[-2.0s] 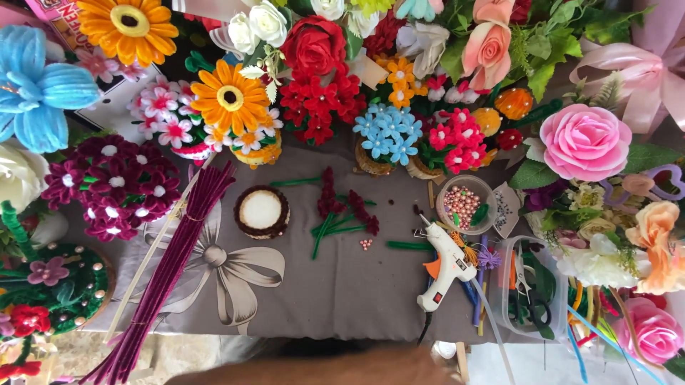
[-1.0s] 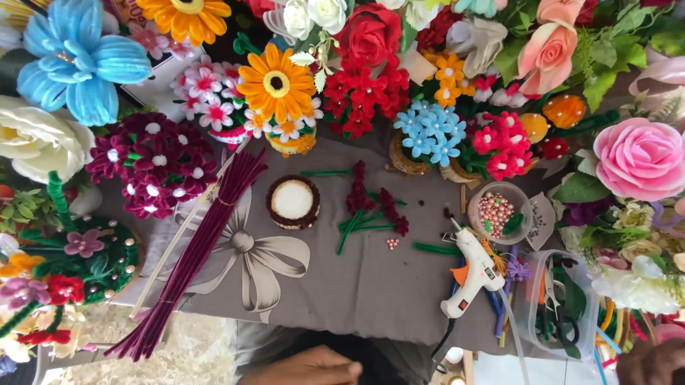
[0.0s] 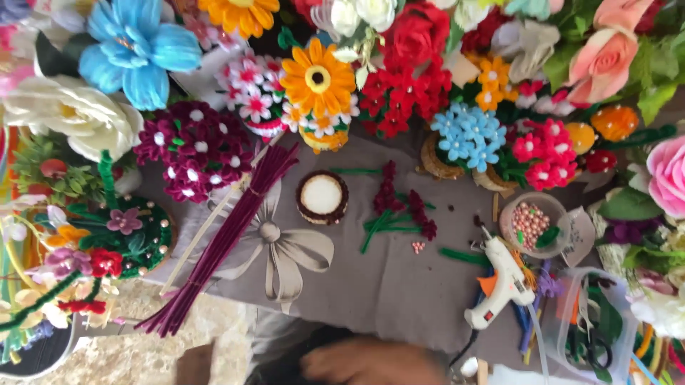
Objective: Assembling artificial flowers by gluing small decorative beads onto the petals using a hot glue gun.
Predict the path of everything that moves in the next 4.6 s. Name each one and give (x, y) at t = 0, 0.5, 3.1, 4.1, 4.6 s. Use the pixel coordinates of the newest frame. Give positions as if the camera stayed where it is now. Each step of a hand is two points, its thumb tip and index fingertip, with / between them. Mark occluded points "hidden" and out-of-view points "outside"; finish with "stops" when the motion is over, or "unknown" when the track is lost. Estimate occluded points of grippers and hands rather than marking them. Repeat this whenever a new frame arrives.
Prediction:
burgundy pipe-cleaner flower with green stem: (381, 216) (381, 216) (381, 216) (397, 202) (424, 212)
right hand: (354, 367)/(321, 360) (449, 269)/(405, 270) (448, 383)/outside (490, 290)/(489, 308) (487, 309)/(494, 312)

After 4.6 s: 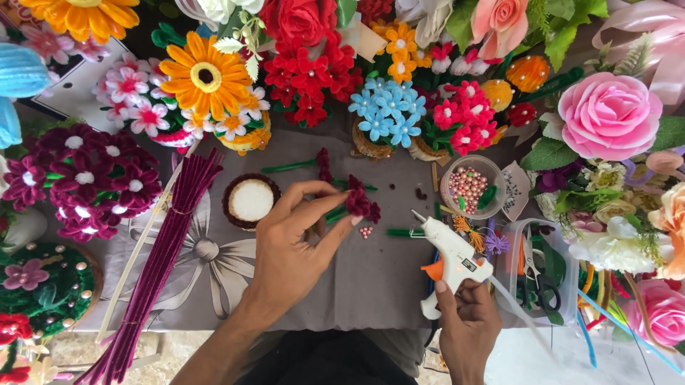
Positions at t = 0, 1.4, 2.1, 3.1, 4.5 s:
white hot glue gun: (454, 260) (472, 279) (476, 264) (463, 285) (473, 299)
burgundy pipe-cleaner flower with green stem: (349, 204) (354, 212) (355, 207) (351, 205) (332, 248)
left hand: (354, 219)/(351, 194) (365, 211)/(368, 196) (369, 217)/(372, 191) (363, 212)/(365, 188) (327, 257)/(336, 237)
right hand: (442, 283)/(450, 284) (449, 292)/(468, 266) (453, 271)/(454, 255) (425, 274)/(461, 278) (424, 285)/(461, 286)

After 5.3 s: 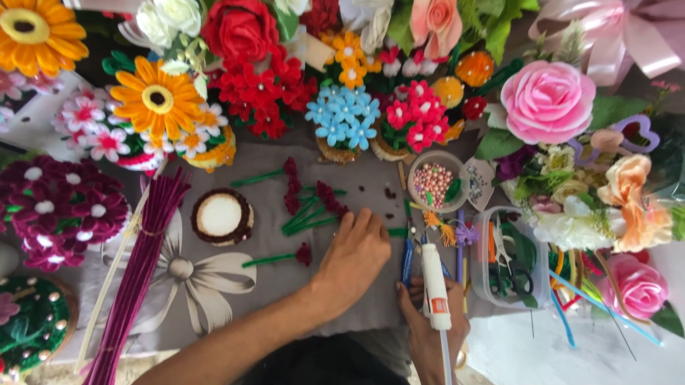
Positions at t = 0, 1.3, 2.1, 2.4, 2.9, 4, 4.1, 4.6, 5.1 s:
white hot glue gun: (435, 287) (437, 286) (424, 276) (427, 279) (437, 286) (422, 271) (419, 269) (411, 265) (409, 264)
burgundy pipe-cleaner flower with green stem: (286, 257) (286, 257) (286, 257) (297, 257) (315, 248) (346, 209) stops
bunch of short green pipe cleaners: (393, 232) (159, 248) (181, 245) stops
left hand: (368, 241)/(371, 244) (164, 264)/(155, 259) (253, 281)/(253, 274) (297, 272)/(296, 245) (311, 260)/(313, 242) (340, 212)/(349, 194) (340, 211)/(347, 193) (340, 215)/(344, 193) (342, 217)/(346, 196)
right hand: (399, 287)/(425, 284) (401, 282)/(421, 285) (415, 274)/(397, 286) (420, 276)/(400, 294) (427, 288)/(414, 271) (403, 277)/(406, 269) (401, 276)/(406, 267) (393, 274)/(404, 265) (393, 273)/(404, 270)

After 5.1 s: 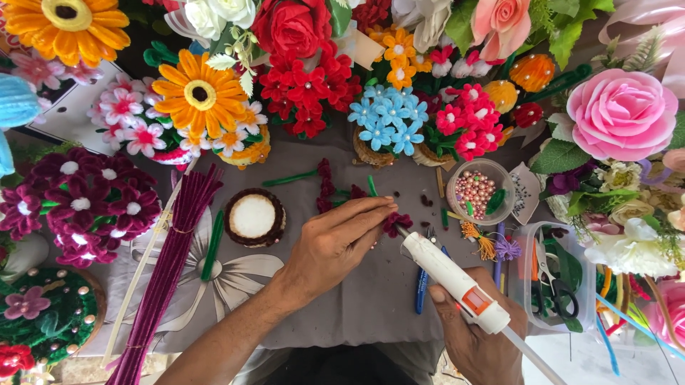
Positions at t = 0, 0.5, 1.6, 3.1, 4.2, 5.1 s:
white hot glue gun: (454, 282) (456, 282) (456, 282) (477, 288) (464, 283) (555, 305)
burgundy pipe-cleaner flower with green stem: (390, 222) (391, 224) (392, 225) (392, 224) (393, 224) (369, 208)
left hand: (385, 227)/(392, 206) (385, 228)/(394, 208) (386, 229)/(395, 209) (387, 229)/(395, 209) (388, 231)/(395, 211) (366, 214)/(370, 194)
right hand: (437, 291)/(446, 287) (438, 291)/(448, 290) (437, 291)/(450, 293) (454, 296)/(455, 295) (441, 292)/(451, 288) (559, 313)/(513, 285)

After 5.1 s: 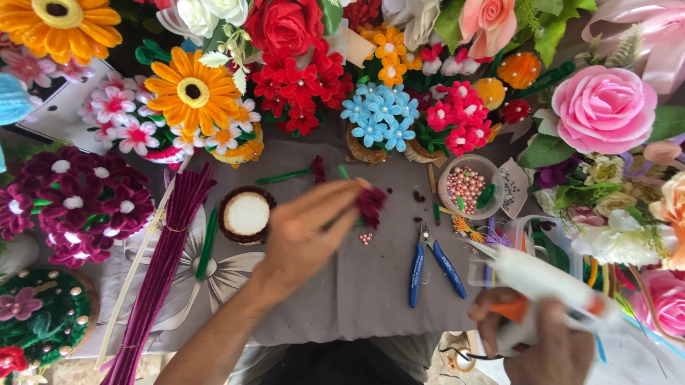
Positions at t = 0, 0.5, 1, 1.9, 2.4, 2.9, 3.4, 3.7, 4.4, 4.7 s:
white hot glue gun: (541, 291) (423, 279) (419, 276) (435, 254) (435, 249) (416, 239) stops
burgundy pipe-cleaner flower with green stem: (362, 203) (345, 195) (347, 199) (355, 208) (357, 210) (356, 209) (357, 210) stops
left hand: (359, 208)/(362, 188) (342, 196)/(343, 179) (346, 198)/(347, 182) (352, 207)/(355, 191) (353, 210)/(356, 194) (354, 208)/(357, 193) (353, 208)/(356, 193) (354, 209)/(357, 193) (355, 209)/(360, 195) (356, 212)/(362, 196)
right hand: (545, 300)/(502, 275) (413, 286)/(405, 303) (403, 286)/(405, 319) (439, 254)/(423, 253) (425, 265)/(450, 317) (409, 277)/(422, 272) (362, 252)/(369, 243) (361, 251)/(369, 242) (362, 251)/(369, 248) (368, 260)/(370, 255)

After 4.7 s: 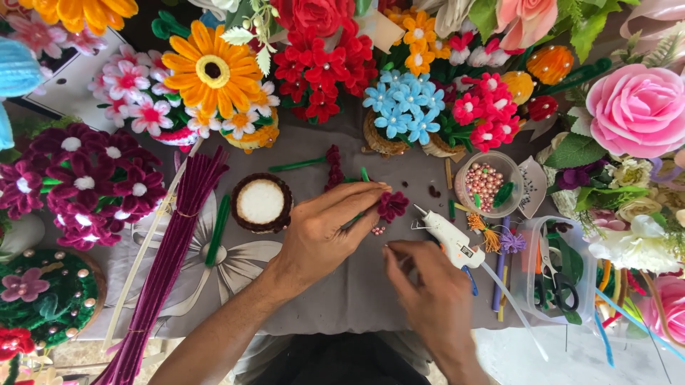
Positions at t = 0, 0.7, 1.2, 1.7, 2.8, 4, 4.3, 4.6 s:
burgundy pipe-cleaner flower with green stem: (383, 207) (400, 224) stops
small pink pearl bead: (386, 246) (409, 234) (409, 234) (408, 226) (409, 226) hidden hidden hidden
left hand: (377, 206)/(385, 191) (395, 226)/(404, 210) stops
right hand: (386, 256)/(387, 251) (410, 239)/(416, 232) (413, 244)/(417, 234) (412, 253)/(415, 240) (409, 255)/(415, 235) stops

